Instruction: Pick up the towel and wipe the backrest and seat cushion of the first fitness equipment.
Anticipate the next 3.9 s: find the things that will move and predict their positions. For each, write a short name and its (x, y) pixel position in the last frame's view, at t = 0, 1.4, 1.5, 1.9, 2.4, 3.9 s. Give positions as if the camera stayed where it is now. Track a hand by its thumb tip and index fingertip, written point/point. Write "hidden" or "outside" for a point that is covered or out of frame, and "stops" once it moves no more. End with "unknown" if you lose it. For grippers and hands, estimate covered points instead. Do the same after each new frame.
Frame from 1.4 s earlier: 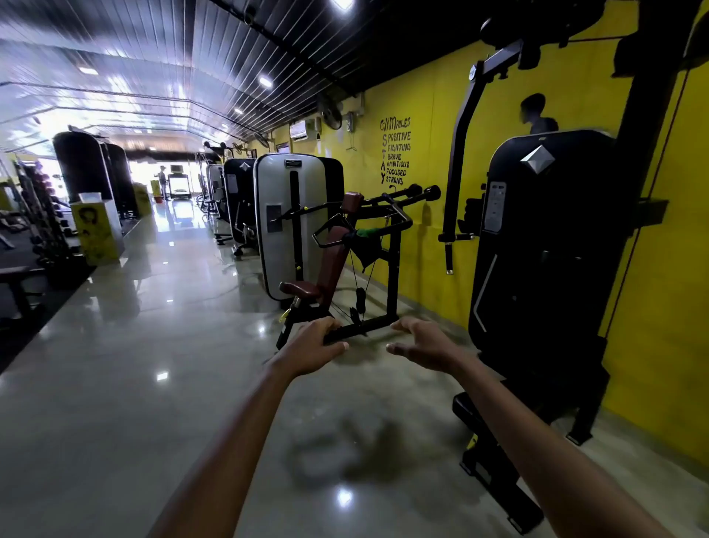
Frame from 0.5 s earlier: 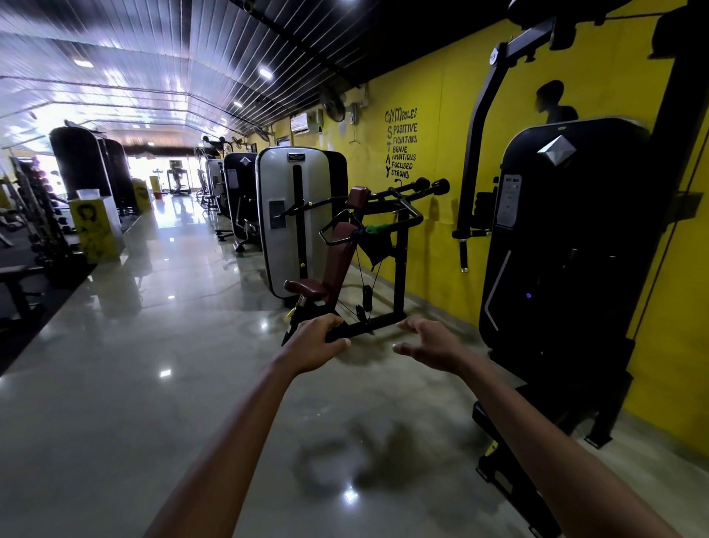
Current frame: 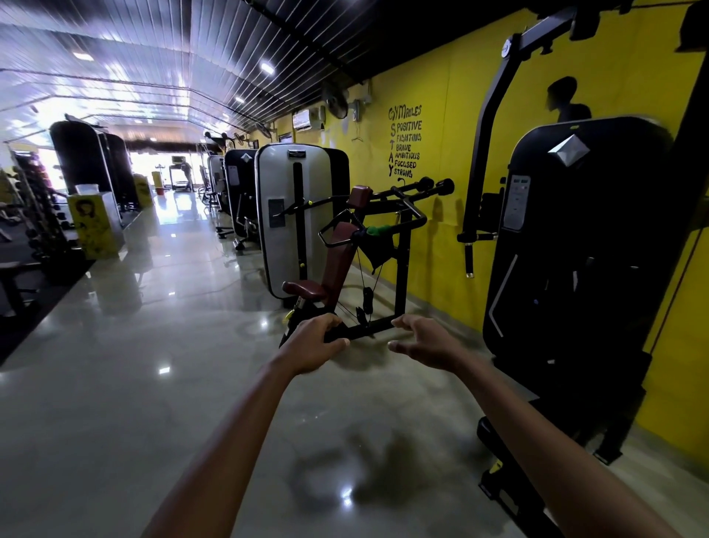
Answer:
green and dark gray towel: (377, 243) (377, 243) (377, 243) (377, 243) (377, 243) (430, 259)
left hand: (347, 339)/(341, 317) (333, 256)/(332, 247) (334, 252)/(333, 244) (343, 234)/(343, 229) (354, 229)/(354, 224) (412, 222)/(416, 217)
right hand: (389, 345)/(394, 319) (359, 258)/(363, 249) (358, 255)/(363, 246) (363, 237)/(367, 231) (369, 233)/(372, 228) (429, 229)/(432, 229)

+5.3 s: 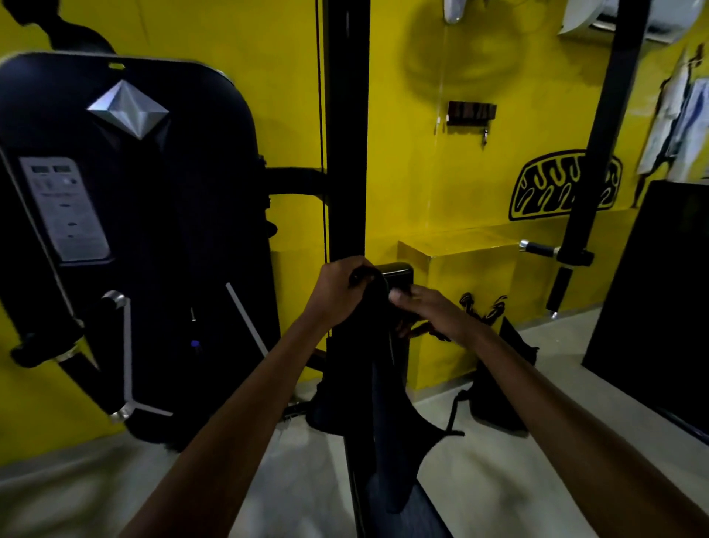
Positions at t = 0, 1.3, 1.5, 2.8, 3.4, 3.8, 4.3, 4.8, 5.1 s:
green and dark gray towel: (390, 383) (387, 371) (378, 355) (389, 334) (346, 315) (377, 317) (363, 304) (351, 323) (355, 333)
left hand: (366, 273)/(371, 270) (371, 263)/(365, 272) (384, 270)/(382, 265) (388, 285)/(376, 257) (329, 249)/(318, 254) (375, 278)/(368, 257) (337, 264)/(327, 250) (340, 273)/(328, 272) (340, 278)/(330, 276)
right hand: (385, 310)/(382, 309) (398, 285)/(399, 290) (395, 279)/(390, 286) (366, 267)/(377, 256) (393, 296)/(402, 293) (382, 247)/(387, 246) (369, 306)/(368, 287) (379, 323)/(375, 304) (399, 340)/(389, 315)

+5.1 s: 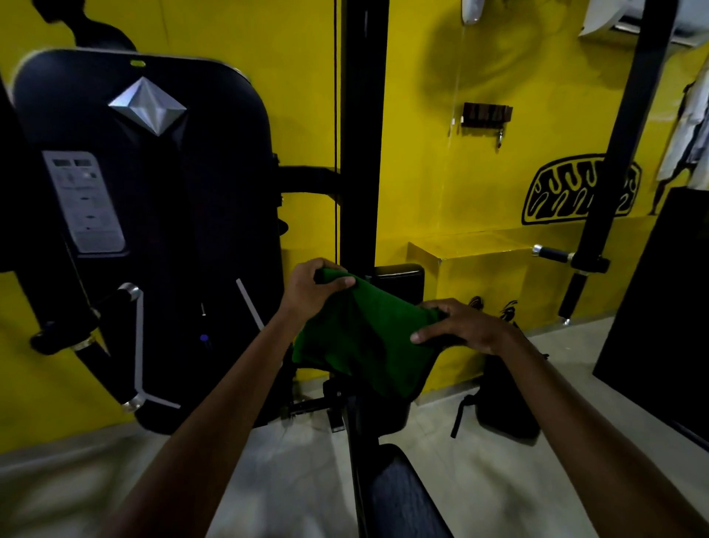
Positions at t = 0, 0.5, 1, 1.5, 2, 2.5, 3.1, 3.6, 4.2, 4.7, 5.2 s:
green and dark gray towel: (366, 333) (373, 323) (387, 315) (388, 303) (406, 281) (411, 270) (420, 272) (428, 283) (428, 325) (429, 323) (432, 317)
left hand: (353, 277)/(342, 275) (330, 273)/(327, 276) (353, 289)/(350, 306) (370, 277)/(392, 286) (372, 289)/(367, 267) (378, 285)/(372, 264) (402, 275)/(397, 259) (411, 270)/(413, 256) (409, 287)/(407, 265) (410, 292)/(408, 265) (405, 319)/(404, 293)
right hand: (410, 341)/(401, 316) (426, 283)/(419, 280) (405, 300)/(402, 297) (367, 313)/(395, 262) (411, 280)/(398, 245) (417, 281)/(390, 258) (428, 274)/(414, 246) (429, 293)/(429, 265) (427, 324)/(424, 302) (429, 318)/(426, 296) (428, 320)/(427, 302)

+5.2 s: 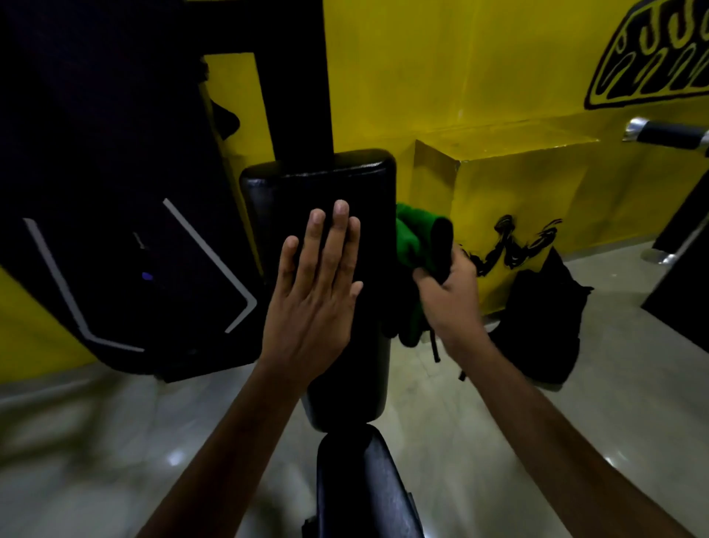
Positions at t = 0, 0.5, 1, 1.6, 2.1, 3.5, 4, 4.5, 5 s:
green and dark gray towel: (420, 264) (417, 290) (406, 364) (406, 363) (403, 372) (339, 456) (387, 451) (422, 274) (408, 234)
left hand: (356, 274)/(346, 216) (360, 303)/(350, 248) (366, 319)/(353, 264) (361, 337)/(353, 285) (359, 361)/(353, 314) (341, 374)/(351, 340) (329, 348)/(335, 303) (327, 305)/(336, 238) (271, 208)/(301, 174)
right hand: (413, 270)/(413, 234) (402, 308)/(409, 274) (398, 365)/(400, 326) (404, 367)/(404, 334) (397, 381)/(400, 354) (355, 447)/(349, 434) (399, 442)/(406, 424) (422, 294)/(432, 247) (400, 253)/(425, 201)

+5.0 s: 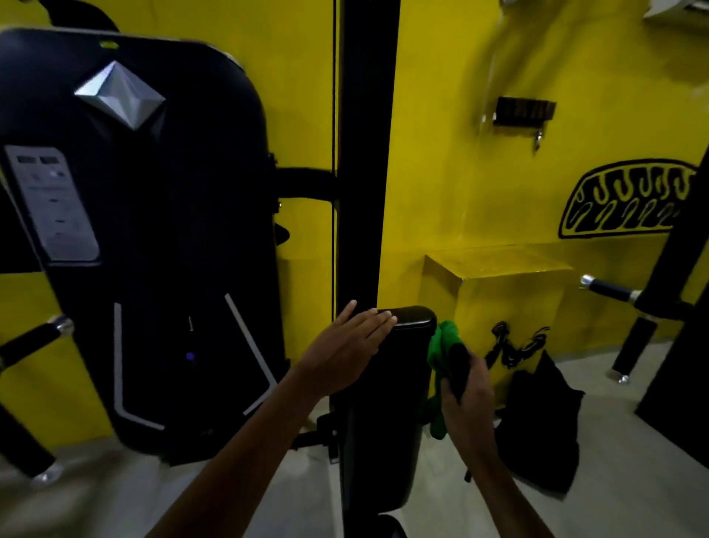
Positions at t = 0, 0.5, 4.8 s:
green and dark gray towel: (446, 366) (388, 366) hidden
left hand: (372, 348)/(383, 324) (362, 329)/(387, 313) unknown
right hand: (444, 378)/(455, 347) (378, 385)/(403, 344) unknown

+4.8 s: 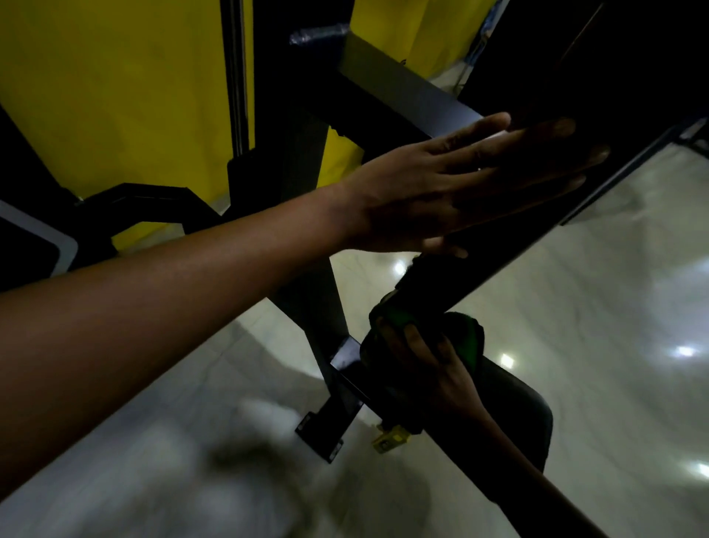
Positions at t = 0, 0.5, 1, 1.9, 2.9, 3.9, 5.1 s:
green and dark gray towel: hidden hidden (632, 210) outside outside (618, 180) (554, 237)

